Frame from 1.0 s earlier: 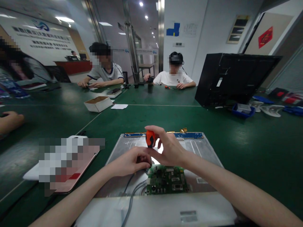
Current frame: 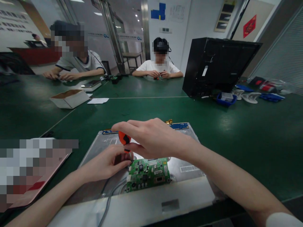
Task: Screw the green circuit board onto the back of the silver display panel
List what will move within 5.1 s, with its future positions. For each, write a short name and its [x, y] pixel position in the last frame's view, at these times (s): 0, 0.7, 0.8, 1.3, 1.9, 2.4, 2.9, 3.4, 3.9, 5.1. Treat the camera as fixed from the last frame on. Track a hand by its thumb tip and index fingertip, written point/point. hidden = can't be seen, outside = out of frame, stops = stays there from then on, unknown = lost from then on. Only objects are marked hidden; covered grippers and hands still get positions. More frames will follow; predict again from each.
right hand: [125, 144]/[112, 131] [126, 142]/[107, 132] [127, 143]/[107, 132] [122, 148]/[109, 136] [121, 149]/[105, 133] [123, 151]/[109, 136] [123, 150]/[112, 139] [126, 150]/[111, 139] [124, 153]/[113, 141] [124, 152]/[112, 139]

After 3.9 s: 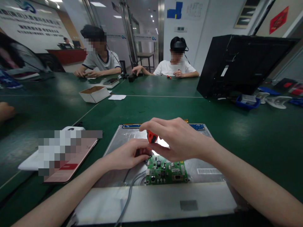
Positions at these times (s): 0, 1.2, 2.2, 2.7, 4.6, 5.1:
orange and black screwdriver: [152, 138] [152, 138] [152, 136] [152, 135] [155, 181] [153, 134]
right hand: [150, 146]/[141, 134] [150, 146]/[140, 132] [152, 142]/[141, 129] [152, 141]/[141, 128] [156, 200]/[135, 179] [149, 140]/[145, 132]

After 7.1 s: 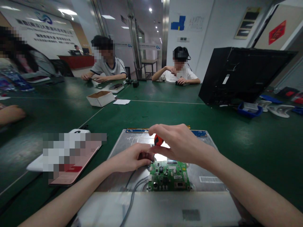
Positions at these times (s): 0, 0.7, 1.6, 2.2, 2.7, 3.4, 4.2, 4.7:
orange and black screwdriver: [158, 141] [156, 148] [159, 145] stops
right hand: [152, 148]/[149, 136] [154, 153]/[153, 148] [157, 150]/[152, 145] [159, 152]/[153, 148] [160, 153]/[154, 147] [160, 152]/[153, 145] [156, 150]/[154, 143] [160, 153]/[154, 149]

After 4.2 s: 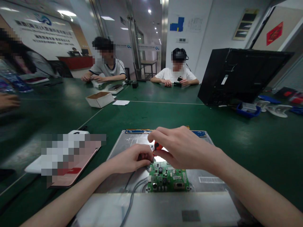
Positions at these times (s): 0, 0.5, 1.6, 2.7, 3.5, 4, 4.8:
right hand: [155, 151]/[153, 144] [159, 154]/[153, 149] [153, 152]/[156, 147] [158, 151]/[153, 146] [154, 151]/[154, 143] [161, 153]/[154, 147] [159, 155]/[153, 148]

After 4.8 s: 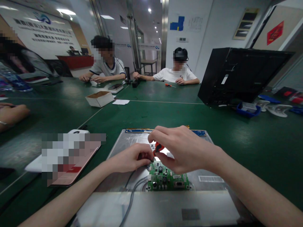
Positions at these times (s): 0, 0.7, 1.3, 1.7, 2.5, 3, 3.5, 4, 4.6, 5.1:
orange and black screwdriver: [159, 147] [158, 149] [159, 147] [160, 145] [160, 146] [160, 146] [160, 147] [155, 142] [156, 144] [155, 144]
right hand: [159, 154]/[154, 147] [159, 154]/[154, 151] [158, 154]/[156, 148] [153, 150]/[156, 144] [158, 152]/[155, 144] [153, 150]/[156, 145] [150, 150]/[155, 145] [150, 147]/[145, 135] [149, 147]/[152, 145] [153, 151]/[150, 143]

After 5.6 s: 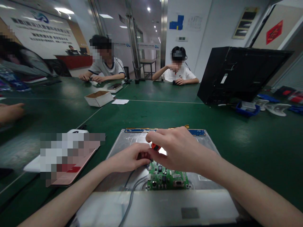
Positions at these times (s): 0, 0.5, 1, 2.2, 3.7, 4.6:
orange and black screwdriver: [155, 146] [154, 150] [153, 155] [157, 142] stops
right hand: [152, 149]/[151, 146] [148, 152]/[153, 152] [152, 160]/[152, 163] [150, 149]/[154, 143] [154, 148]/[152, 143] [152, 151]/[151, 142]

